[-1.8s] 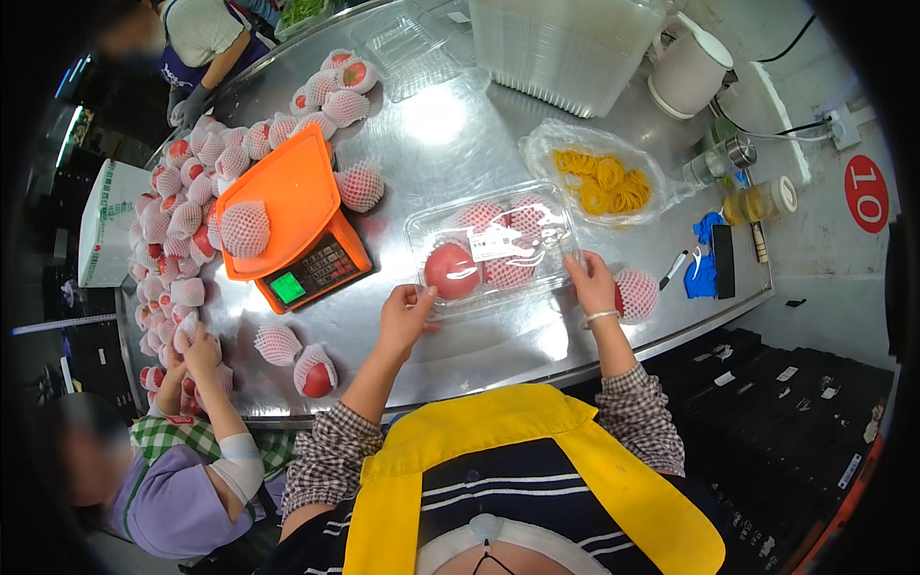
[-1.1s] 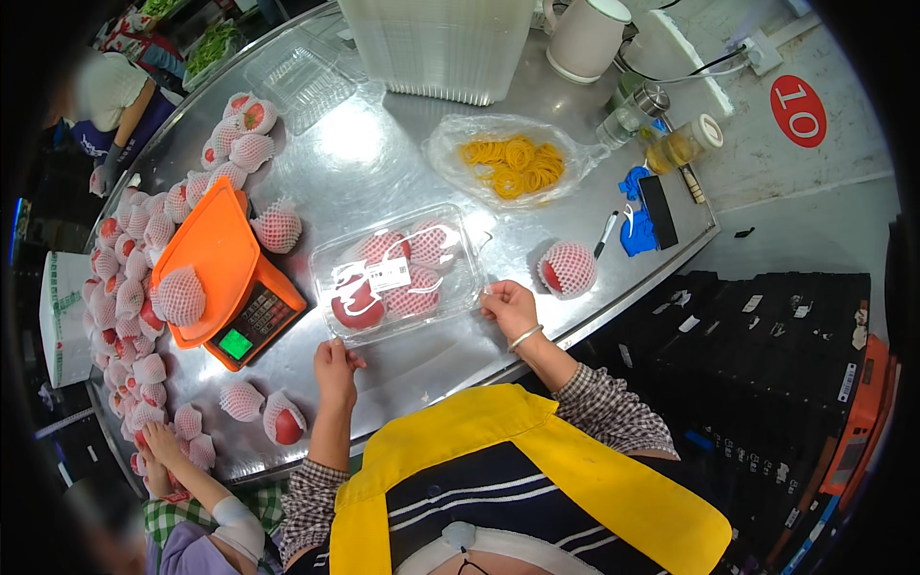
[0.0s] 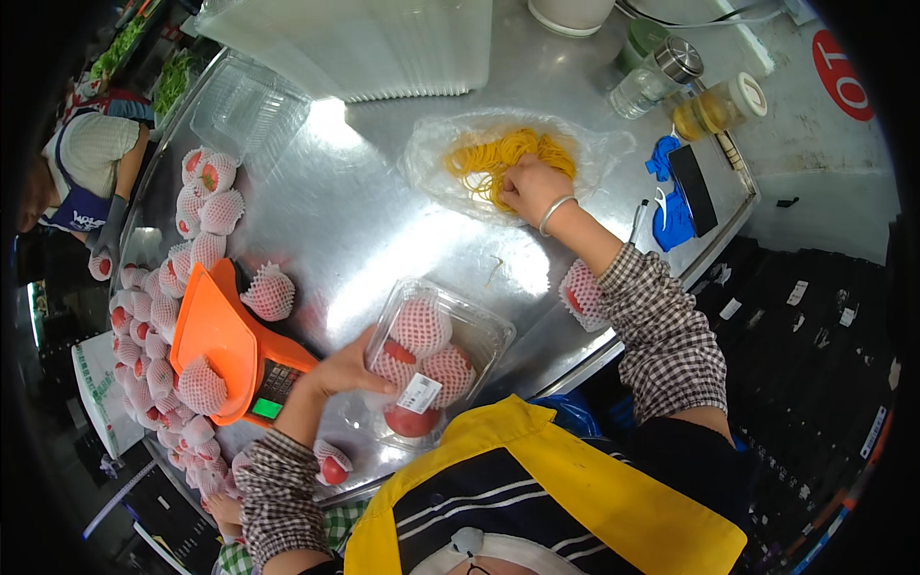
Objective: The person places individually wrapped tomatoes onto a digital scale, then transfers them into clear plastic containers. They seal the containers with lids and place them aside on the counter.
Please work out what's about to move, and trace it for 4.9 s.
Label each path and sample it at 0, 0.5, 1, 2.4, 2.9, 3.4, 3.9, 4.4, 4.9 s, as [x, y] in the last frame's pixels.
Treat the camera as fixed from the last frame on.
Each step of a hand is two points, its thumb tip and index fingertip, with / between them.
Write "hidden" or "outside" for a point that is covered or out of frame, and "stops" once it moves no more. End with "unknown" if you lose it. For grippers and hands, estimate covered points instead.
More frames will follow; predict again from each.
clear plastic box of tomatoes: [431, 359] [375, 351] [406, 387] [686, 537] [657, 554] hidden hidden hidden hidden
tomato in white foam net: [267, 293] [267, 293] [267, 293] [267, 293] [267, 293] [267, 293] [267, 293] [296, 265] [341, 398]
left hand: [392, 387]/[394, 328] [333, 372]/[380, 318] [383, 400]/[451, 357] [693, 532]/[716, 509] [683, 539]/[691, 535] [460, 441]/[457, 428] [279, 430]/[273, 424] [300, 469]/[293, 465] [320, 401]/[316, 365]
right hand: [510, 192]/[513, 189] [498, 276]/[497, 276] [464, 386]/[472, 379] outside outside [598, 560]/[598, 550] [272, 293]/[260, 271] [305, 287]/[278, 252] [368, 403]/[322, 406]

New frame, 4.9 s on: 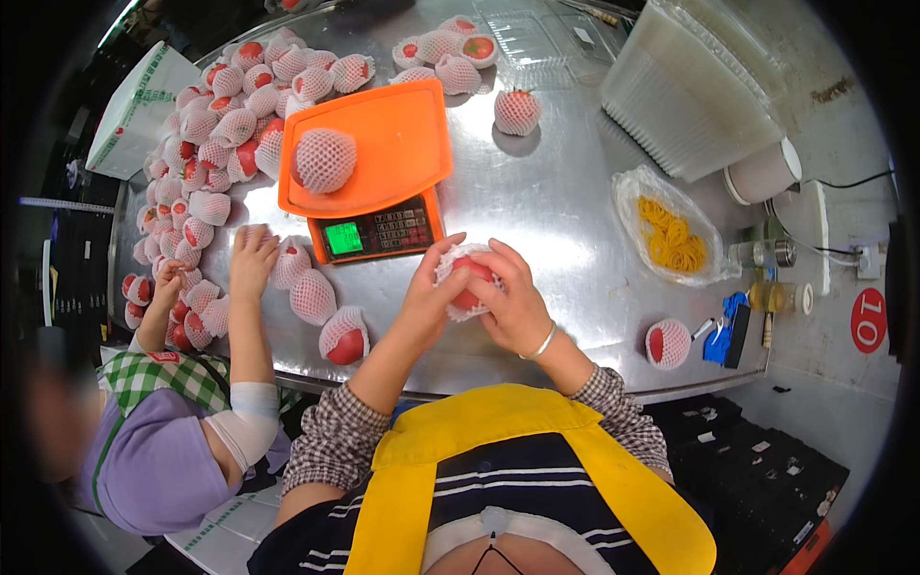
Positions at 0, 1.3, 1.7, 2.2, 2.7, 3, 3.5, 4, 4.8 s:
tomato in white foam net: [469, 280] [446, 248] [452, 220] [423, 168] [393, 161] stops
tomato in white foam net: [344, 336] [344, 336] [344, 336] [344, 336] [344, 336] [357, 331] [416, 295] [445, 280] [375, 82]
left hand: [459, 266]/[460, 240] [443, 251]/[427, 224] [395, 211]/[407, 204] [436, 197]/[430, 173] [312, 301]/[298, 284] [378, 352]/[336, 327] [379, 300]/[379, 291] [357, 273]/[394, 257] [364, 235]/[331, 199]
right hand: [483, 303]/[469, 270] [455, 286]/[472, 228] [471, 234]/[467, 197] [427, 203]/[449, 140] [408, 164]/[409, 121] [397, 321]/[396, 287] [423, 283]/[425, 269] [476, 259]/[423, 265] [377, 93]/[403, 53]

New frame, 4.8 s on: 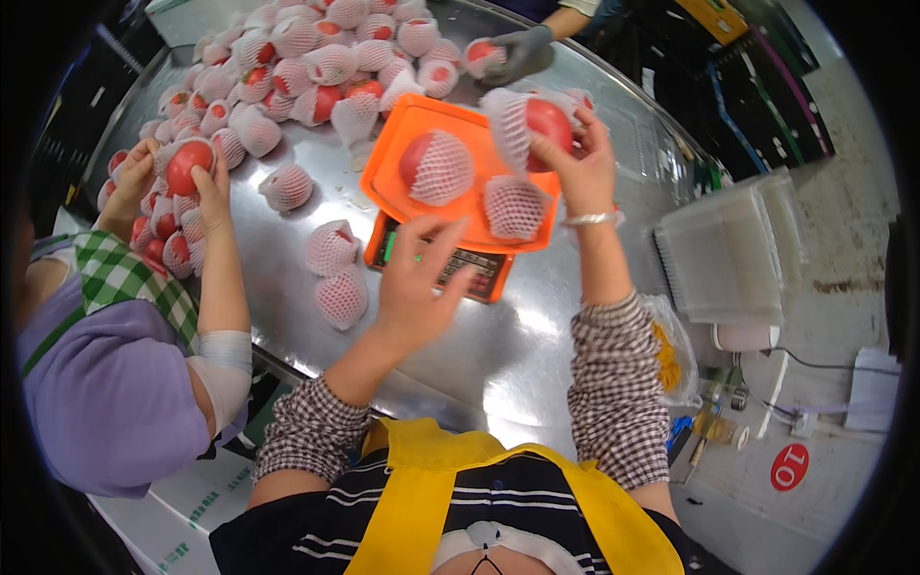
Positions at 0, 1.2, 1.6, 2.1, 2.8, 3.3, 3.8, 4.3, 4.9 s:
tomato in white foam net: [532, 131] [510, 152] stops
tomato in white foam net: [341, 298] [437, 344] [444, 333] [439, 297] [430, 273] [440, 285] [443, 285] [450, 282] [444, 272]
left hand: [457, 270]/[451, 223] [437, 352]/[429, 313] [442, 359]/[451, 319] [428, 304]/[427, 268] [401, 258]/[403, 249] [404, 249]/[430, 251] [413, 252]/[427, 252] [424, 256]/[432, 252] [422, 266]/[413, 237]
right hand: [530, 144]/[562, 118] [461, 348]/[459, 324] [455, 339]/[449, 309] [465, 297]/[463, 280] [431, 301]/[455, 273] [485, 273]/[475, 268] [434, 296]/[462, 276] [441, 300]/[468, 274] [429, 306]/[455, 270]

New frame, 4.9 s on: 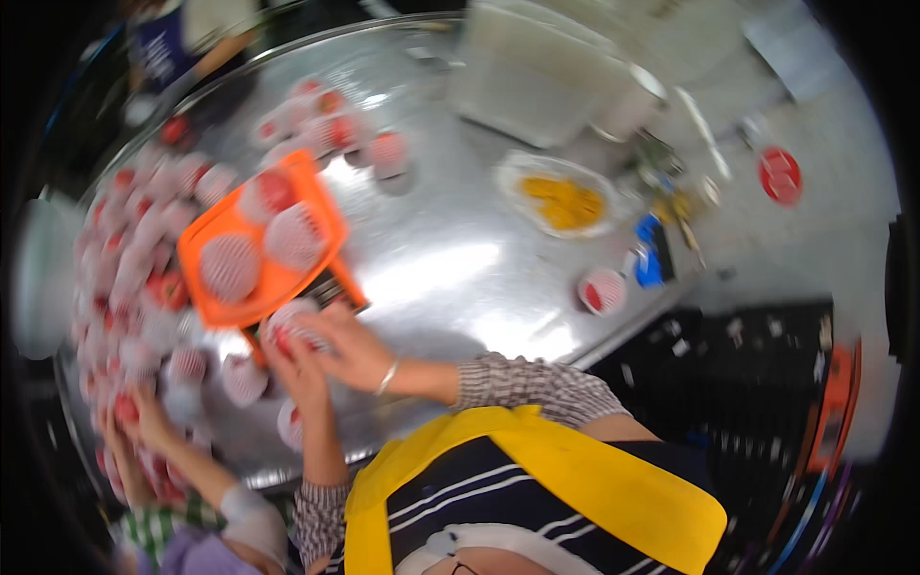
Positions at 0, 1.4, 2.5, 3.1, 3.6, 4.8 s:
tomato in white foam net: [295, 331] [537, 325] stops
tomato in white foam net: [601, 290] [568, 301] [526, 297] [545, 271] [507, 274] [379, 359]
left hand: [290, 334]/[270, 319] [436, 389]/[426, 368] [529, 314]/[495, 274] [522, 312]/[517, 298] [522, 344]/[528, 334] [354, 326]/[382, 307]
right hand: [320, 358]/[311, 315] [594, 267]/[548, 267] [533, 304]/[526, 267] [562, 286]/[537, 233] [526, 269]/[509, 244] [371, 333]/[339, 310]

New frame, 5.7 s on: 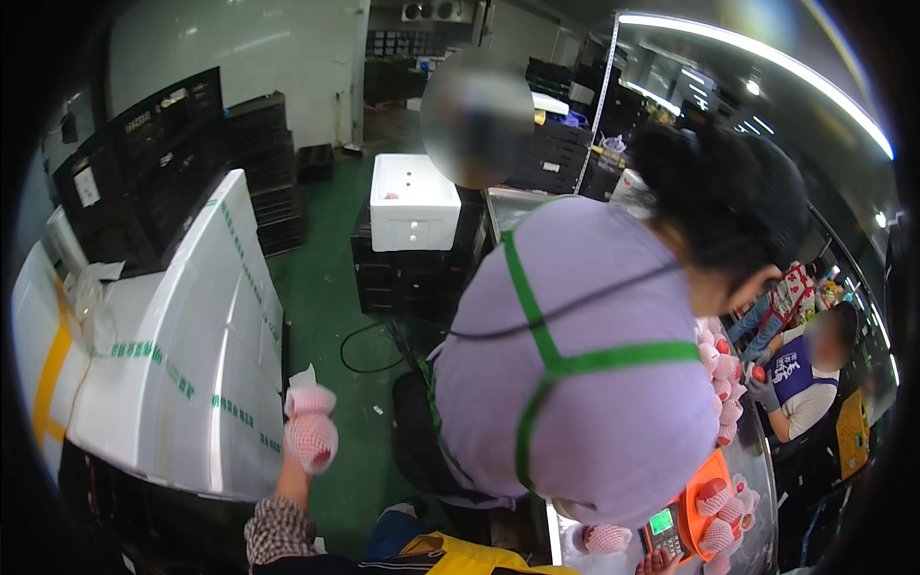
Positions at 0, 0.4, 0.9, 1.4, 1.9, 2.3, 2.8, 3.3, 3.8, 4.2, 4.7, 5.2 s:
tomato in white foam net: outside outside outside outside outside outside [680, 570] [717, 522] [718, 523] [700, 519] outside outside
tomato in white foam net: [310, 431] [340, 268] [407, 194] [406, 205] hidden hidden hidden hidden hidden hidden hidden hidden
tomato in white foam net: [605, 538] [605, 538] [605, 538] [605, 538] [605, 538] [605, 538] [607, 533] [603, 535] [597, 535] [594, 532] [618, 534] [695, 530]
left hand: [302, 409]/[319, 402] [329, 257]/[342, 247] [386, 180]/[403, 182] [386, 228]/[392, 234] [398, 504]/[412, 503] [527, 566]/[539, 564] [595, 551]/[603, 545] [595, 543]/[620, 518] [581, 552]/[622, 508] [569, 554]/[606, 505] [569, 550]/[603, 517] [614, 514]/[648, 489]
right hand: [680, 551]/[661, 544] [651, 519]/[633, 510] [610, 518]/[598, 512] outside outside outside [652, 573]/[682, 561] [690, 527]/[728, 508] [717, 536]/[758, 513] [681, 535]/[707, 500] outside/[630, 567] [688, 556]/[713, 543]

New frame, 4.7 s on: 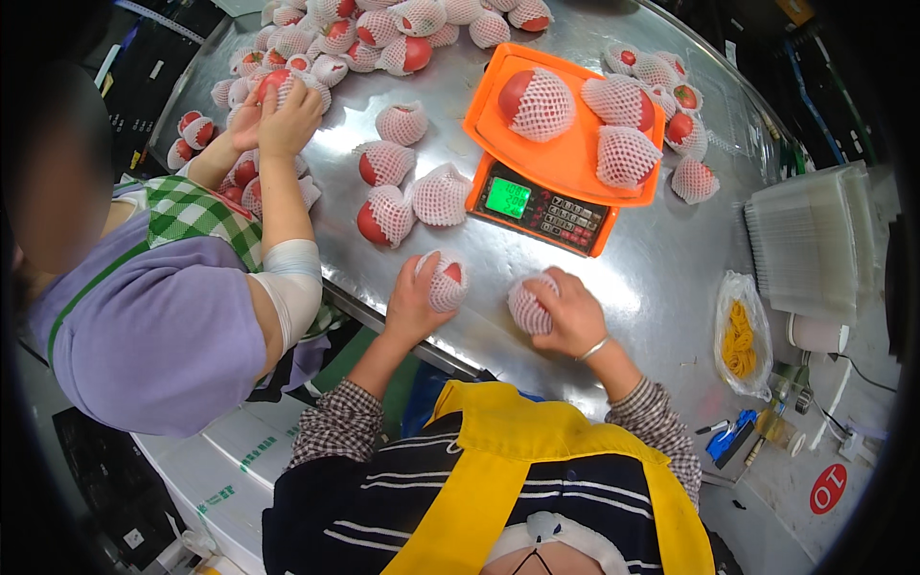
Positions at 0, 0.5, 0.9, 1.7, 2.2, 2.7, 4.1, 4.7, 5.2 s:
tomato in white foam net: [627, 157] [627, 157] [627, 157] [627, 157] [627, 157] [627, 157] [627, 157] [621, 163] [612, 168]
tomato in white foam net: [533, 305] [532, 323] stops
tomato in white foam net: [441, 196] [446, 195] [423, 171] [570, 221] [598, 238] [577, 248] [568, 152] [564, 157] [554, 158]
left hand: [453, 309]/[436, 254] [451, 235]/[452, 176] [428, 174]/[426, 150] [493, 183]/[503, 176] [522, 181]/[530, 176] [520, 178]/[519, 169] [444, 130]/[395, 78] [546, 189]/[559, 79] [528, 191]/[535, 72]
right hand: [540, 336]/[530, 285] [607, 218]/[633, 178] [591, 216]/[613, 176] [620, 227]/[570, 190] [638, 235]/[578, 203] [607, 265]/[572, 212] [691, 192]/[725, 162] [607, 191]/[621, 92] [844, 206]/[858, 211]

